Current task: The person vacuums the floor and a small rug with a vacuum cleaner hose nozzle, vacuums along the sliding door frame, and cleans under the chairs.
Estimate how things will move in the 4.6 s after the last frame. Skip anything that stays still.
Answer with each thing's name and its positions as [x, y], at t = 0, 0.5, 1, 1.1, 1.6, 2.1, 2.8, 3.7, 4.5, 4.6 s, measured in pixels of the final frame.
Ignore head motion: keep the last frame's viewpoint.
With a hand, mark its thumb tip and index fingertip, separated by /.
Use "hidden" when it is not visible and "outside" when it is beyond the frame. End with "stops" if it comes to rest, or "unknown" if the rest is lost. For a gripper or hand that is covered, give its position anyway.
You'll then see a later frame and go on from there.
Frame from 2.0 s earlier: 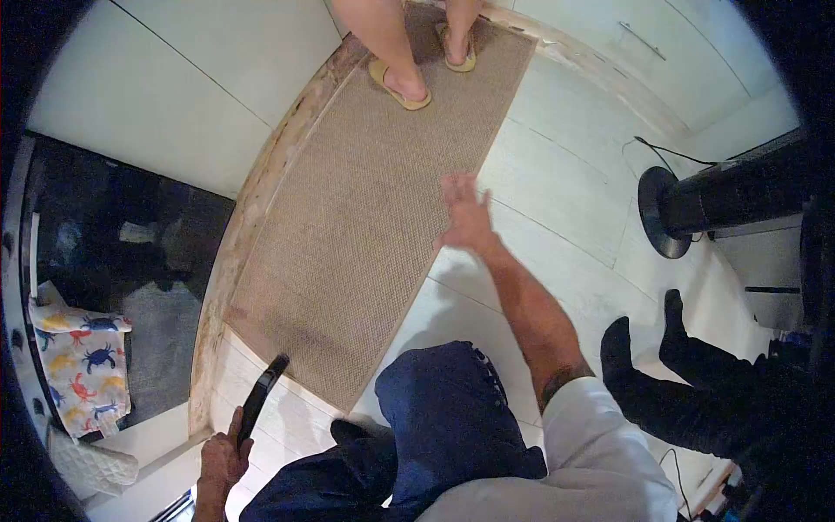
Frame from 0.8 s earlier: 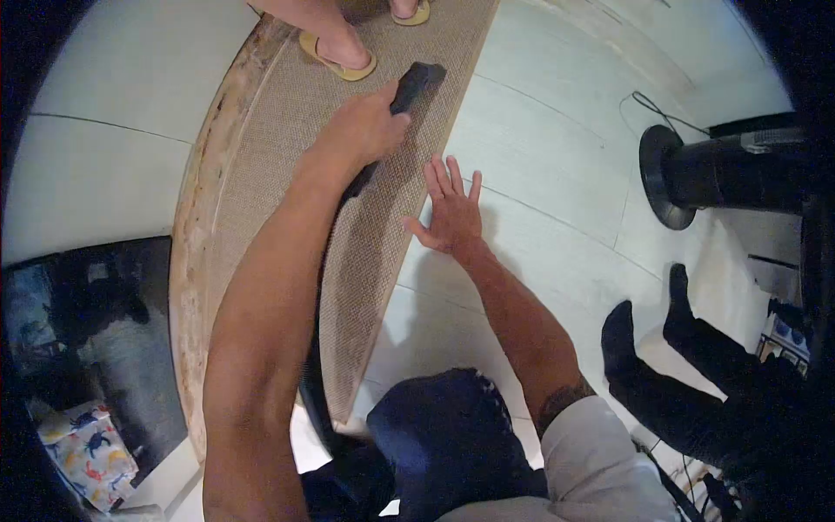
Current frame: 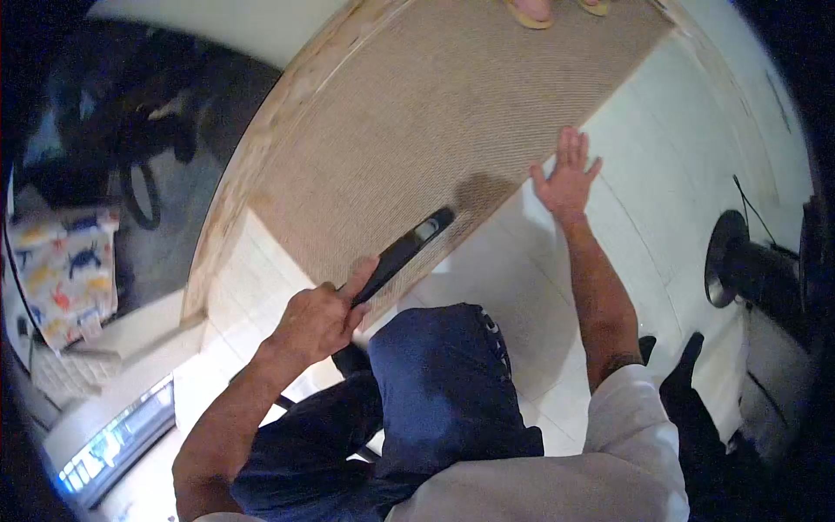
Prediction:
black vacuum hose with nozzle: [388, 265] [248, 432] [232, 357] [223, 332] [259, 390] [237, 425] [257, 452] [192, 402] [186, 397] [184, 392]
left hand: [363, 311]/[368, 257] [251, 460]/[239, 432] [245, 375]/[226, 353] [234, 348]/[215, 328] [266, 409]/[252, 384] [242, 443]/[231, 424] [263, 465]/[254, 449] [199, 406]/[194, 404] [191, 401]/[188, 400] [189, 397]/[189, 397]
right hand: [531, 163]/[563, 128] [545, 167]/[567, 138] [309, 324]/[279, 290] [324, 329]/[298, 289] [332, 323]/[298, 288] [332, 323]/[295, 287] [302, 351]/[276, 314] [224, 380]/[210, 371] stops

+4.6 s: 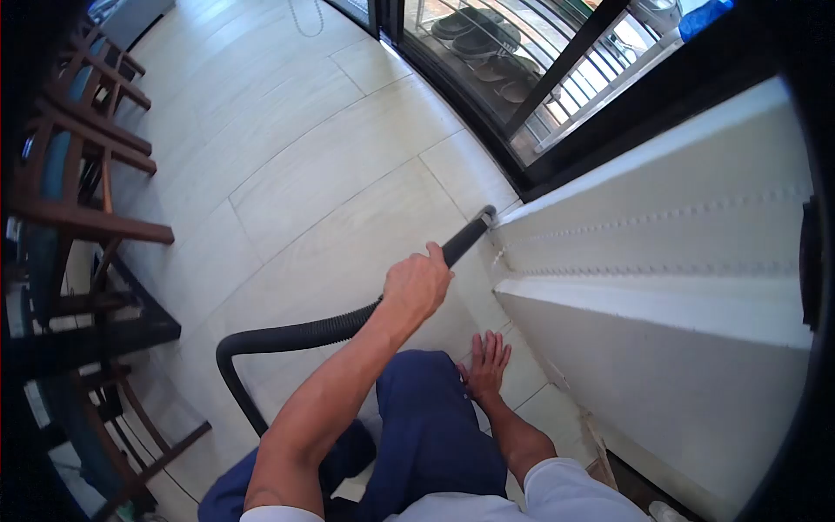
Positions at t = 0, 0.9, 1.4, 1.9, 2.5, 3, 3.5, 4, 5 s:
black vacuum hose with nozzle: [457, 247] [458, 226] [457, 203] [417, 163] [406, 110] [387, 79] [376, 67] [372, 58] [363, 58]
left hand: [448, 274]/[431, 244] [442, 260]/[452, 215] [447, 245]/[432, 203] [423, 200]/[397, 165] [408, 139]/[386, 120] [392, 105]/[370, 92] [378, 90]/[359, 79] [378, 76]/[363, 72] [366, 68]/[357, 73]
right hand: [457, 364]/[477, 335] [482, 196]/[476, 204] [470, 181]/[459, 184] [423, 136]/[413, 145] [427, 140]/[446, 117] [422, 134]/[445, 114] unknown

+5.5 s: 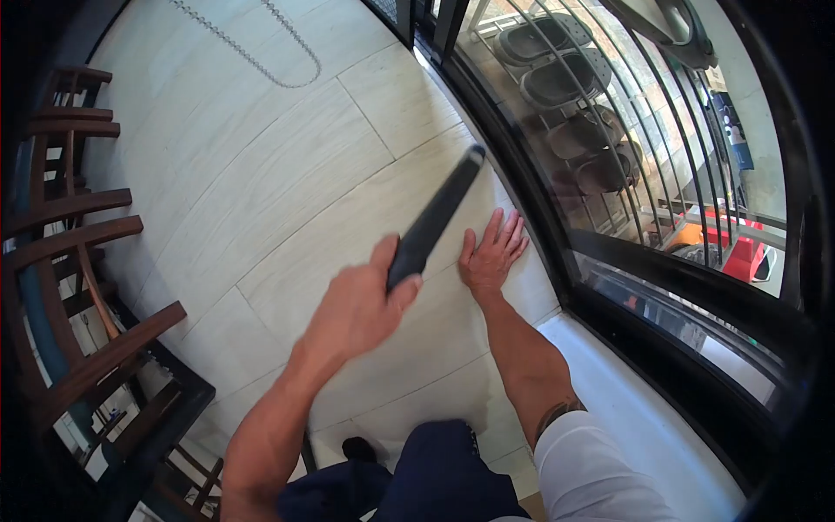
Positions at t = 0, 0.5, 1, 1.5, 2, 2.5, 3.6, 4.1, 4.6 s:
black vacuum hose with nozzle: [427, 231] [337, 392] [379, 147] [430, 270] [505, 393] [498, 400] [474, 442] [335, 488] [282, 505]
left hand: [411, 275]/[387, 236] [343, 450]/[309, 412] [381, 186]/[359, 174] [413, 314]/[393, 280] [481, 414]/[479, 385] [479, 437]/[474, 403] [342, 487]/[317, 484] [377, 503]/[371, 502] [401, 520]/[395, 514]

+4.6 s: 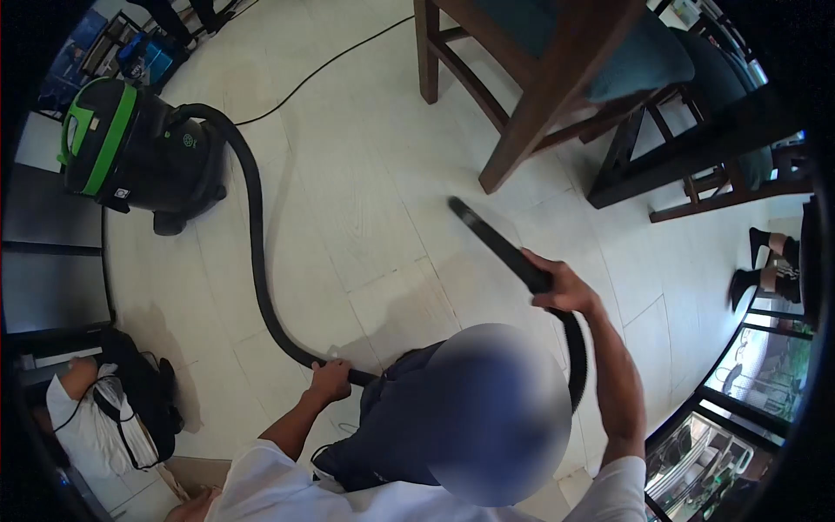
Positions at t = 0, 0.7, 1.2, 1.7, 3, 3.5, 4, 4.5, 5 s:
black vacuum hose with nozzle: [517, 262] [440, 211] [432, 181] [457, 208] [579, 226] [632, 322] [623, 277] [627, 280] [621, 327]
black and green vacuum cleaner canister: [144, 154] [144, 154] [144, 154] [140, 151] [164, 182] [191, 203] [204, 204] [204, 204] [186, 200]
left hand: [343, 384]/[346, 371] [330, 335]/[321, 302] [156, 225]/[144, 221] [98, 111]/[95, 102] [69, 165]/[56, 188] [99, 226]/[55, 213] [415, 376]/[404, 352] [405, 459]/[394, 457] [78, 134]/[78, 150]
right hand: [538, 299]/[524, 246] [469, 244]/[449, 202] [461, 213]/[440, 168] [492, 243]/[476, 197] [574, 241]/[575, 255] [624, 331]/[616, 339] [622, 288]/[612, 294] [620, 294]/[615, 301] [615, 337]/[605, 347]

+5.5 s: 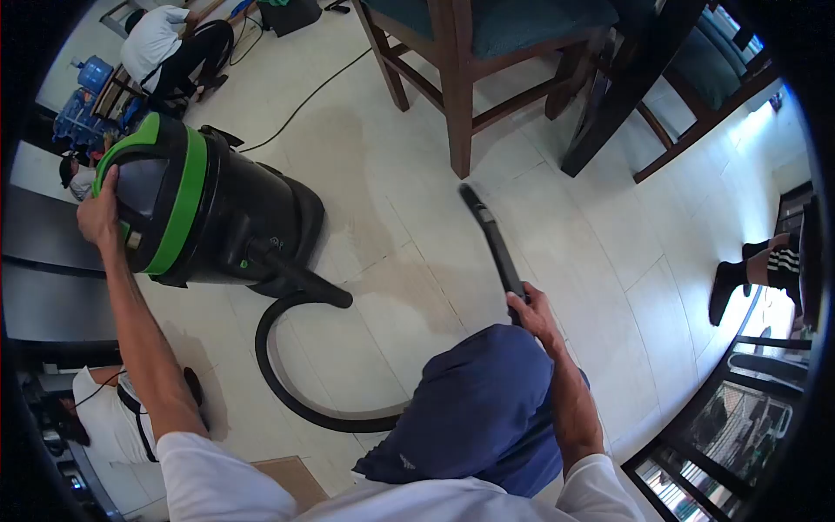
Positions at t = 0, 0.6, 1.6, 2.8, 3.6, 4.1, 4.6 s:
black vacuum hose with nozzle: [505, 268] [408, 213] [420, 290] [645, 284] [735, 329] [744, 337] [748, 331]
black and green vacuum cleaner canister: [209, 209] [201, 194] [219, 176] hidden hidden hidden hidden
left hand: [115, 167]/[103, 193] [106, 166]/[104, 171] [113, 140]/[110, 143] [630, 298]/[641, 276] [728, 336]/[733, 321] [738, 344]/[742, 330] [742, 340]/[746, 325]
right hand: [508, 294]/[511, 298] [411, 228]/[422, 231] [432, 310]/[442, 304] [678, 340]/[687, 353] [678, 343]/[692, 355] [669, 351]/[684, 357] [674, 354]/[683, 359]

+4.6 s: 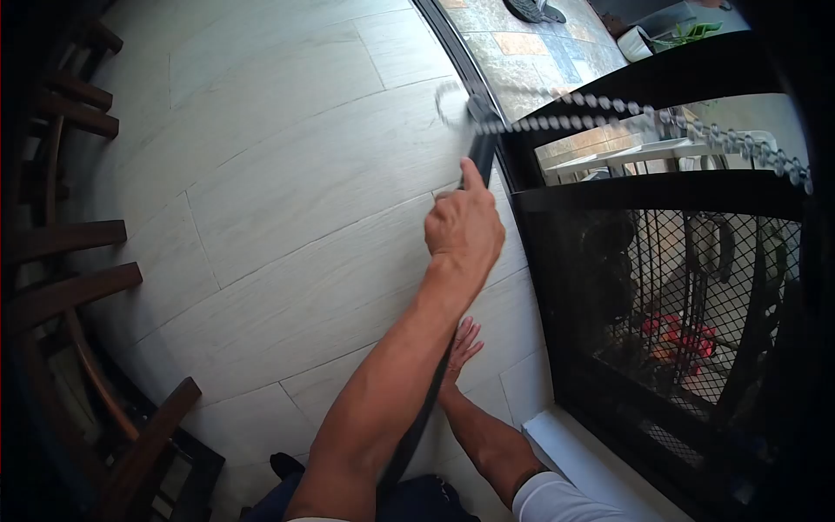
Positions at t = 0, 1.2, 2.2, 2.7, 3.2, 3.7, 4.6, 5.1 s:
black vacuum hose with nozzle: [479, 163] [205, 282] [193, 359] [167, 394] [245, 462] [221, 466] [110, 379] [191, 445]
left hand: [488, 211]/[459, 167] [231, 307]/[197, 290] [219, 375]/[185, 366] [186, 395]/[171, 404] [274, 475]/[248, 475] [235, 465]/[224, 473] [128, 385]/[118, 389] [198, 447]/[190, 444]
right hand: [434, 338]/[451, 317] [414, 344]/[447, 316] [257, 252]/[260, 210] stops

